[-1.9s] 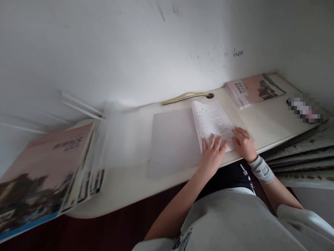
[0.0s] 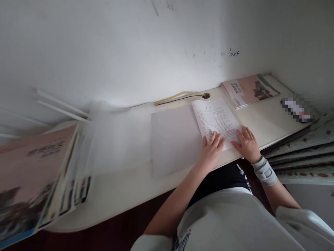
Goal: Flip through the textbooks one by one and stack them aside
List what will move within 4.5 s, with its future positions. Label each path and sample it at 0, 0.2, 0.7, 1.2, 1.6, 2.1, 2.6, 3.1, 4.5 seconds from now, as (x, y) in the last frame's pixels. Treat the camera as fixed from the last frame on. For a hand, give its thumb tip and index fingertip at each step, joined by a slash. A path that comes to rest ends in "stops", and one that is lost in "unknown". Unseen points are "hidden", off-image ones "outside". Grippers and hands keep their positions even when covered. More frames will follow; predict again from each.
white and green calligraphy textbook in clear cover: (197, 132) (198, 132) (201, 133) (201, 133) (201, 133) (203, 134) (203, 134) (203, 132) (206, 132)
left hand: (216, 148)/(224, 140) (218, 154)/(220, 138) (167, 149)/(155, 139) (164, 150)/(152, 141) (163, 151)/(151, 141) (164, 152)/(153, 142) (165, 152)/(154, 141) (163, 152)/(154, 142) (197, 108)/(195, 115)
right hand: (232, 142)/(237, 131) (233, 141)/(238, 130) (222, 149)/(214, 144) (222, 150)/(216, 144) (222, 150)/(216, 144) (223, 156)/(218, 147) (221, 155)/(213, 148) (220, 150)/(217, 142) (221, 120)/(211, 116)

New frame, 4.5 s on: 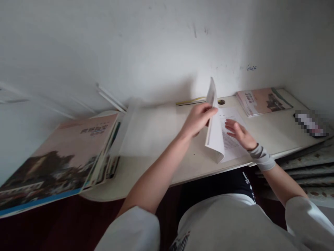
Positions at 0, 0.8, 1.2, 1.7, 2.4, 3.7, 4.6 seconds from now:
white and green calligraphy textbook in clear cover: (222, 131) (230, 132) (229, 133) (230, 133) (232, 132) (228, 131) (225, 135)
left hand: (218, 110)/(214, 116) (213, 144)/(207, 135) (213, 144)/(208, 135) (213, 144)/(208, 135) (219, 146)/(211, 136) (233, 135)/(234, 135) (188, 158)/(190, 153)
right hand: (235, 123)/(225, 120) (247, 128)/(247, 120) (248, 129)/(247, 128) (248, 128)/(247, 128) (248, 128)/(249, 128) (230, 136)/(226, 120) (209, 148)/(207, 138)

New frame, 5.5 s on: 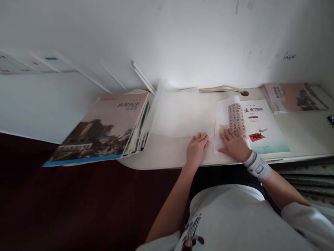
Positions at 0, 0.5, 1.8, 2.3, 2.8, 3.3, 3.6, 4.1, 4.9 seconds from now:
white and green calligraphy textbook in clear cover: (249, 128) (249, 128) (245, 131) (244, 132) (242, 132) stops
left hand: (208, 142)/(209, 137) (205, 139)/(207, 140) (215, 145)/(211, 135) (215, 145)/(213, 137) (214, 147)/(215, 140) (214, 146)/(215, 139) (214, 146)/(214, 139) (241, 159)/(243, 147) (233, 159)/(238, 150)
right hand: (218, 149)/(220, 134) (218, 145)/(221, 132) (213, 131)/(215, 118) (217, 118)/(212, 113) (211, 111)/(209, 106) (208, 113)/(207, 106) (216, 124)/(211, 118) (231, 113)/(233, 104) (228, 122)/(228, 107)

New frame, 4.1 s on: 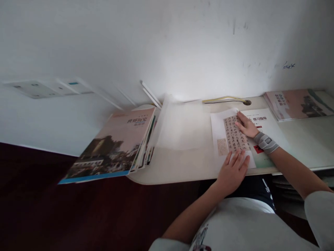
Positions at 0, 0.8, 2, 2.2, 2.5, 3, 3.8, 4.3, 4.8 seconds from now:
white and green calligraphy textbook in clear cover: (247, 139) (245, 141) (244, 141) (243, 141) (242, 141) (241, 141) (242, 142) (242, 141) (261, 136)
left hand: (247, 171)/(249, 159) (240, 171)/(244, 161) (241, 172)/(243, 162) (236, 172)/(239, 163) (234, 173)/(238, 164) (234, 173)/(236, 165) (220, 171)/(222, 159) (189, 155)/(188, 158) (226, 119)/(233, 114)
right hand: (235, 123)/(236, 114) (233, 132)/(231, 116) (232, 137)/(227, 121) (231, 139)/(227, 122) (230, 137)/(228, 119) (230, 138)/(227, 124) (230, 140)/(224, 125) (235, 171)/(233, 148) (259, 163)/(263, 147)

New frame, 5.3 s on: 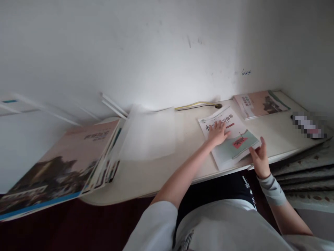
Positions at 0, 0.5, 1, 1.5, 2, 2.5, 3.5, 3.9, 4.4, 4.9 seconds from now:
white and green calligraphy textbook in clear cover: (228, 137) (223, 145) (225, 150) (221, 148) (215, 148) (215, 146) (218, 147) (216, 146) (217, 144) (214, 144)
left hand: (230, 131)/(224, 122) (197, 138)/(192, 139) (218, 144)/(215, 134) (203, 136)/(196, 127) (217, 159)/(212, 146) (216, 160)/(212, 144) (196, 137)/(189, 131) (187, 133)/(182, 127) (189, 128)/(186, 120) (185, 126)/(185, 129)
right hand: (251, 146)/(260, 135) (253, 135)/(251, 124) (231, 145)/(231, 135) (244, 135)/(245, 127) (212, 140)/(211, 132) (222, 148)/(221, 137) (226, 133)/(227, 125) (219, 129)/(218, 123) (213, 126)/(211, 122) (232, 116)/(234, 119)

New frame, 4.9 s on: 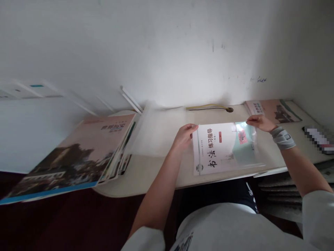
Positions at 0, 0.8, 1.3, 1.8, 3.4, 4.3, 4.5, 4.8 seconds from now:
white and green calligraphy textbook in clear cover: (225, 147) (224, 149) (225, 150) (227, 149) (227, 120) (230, 148) (230, 149) (229, 146)
left hand: (199, 127)/(199, 129) (215, 140)/(211, 131) (215, 140)/(211, 131) (215, 140)/(211, 131) (202, 102)/(199, 102) (208, 184)/(211, 184) (210, 181)/(209, 184) (210, 174)/(207, 179)
right hand: (246, 122)/(246, 124) (234, 182)/(222, 186) unknown

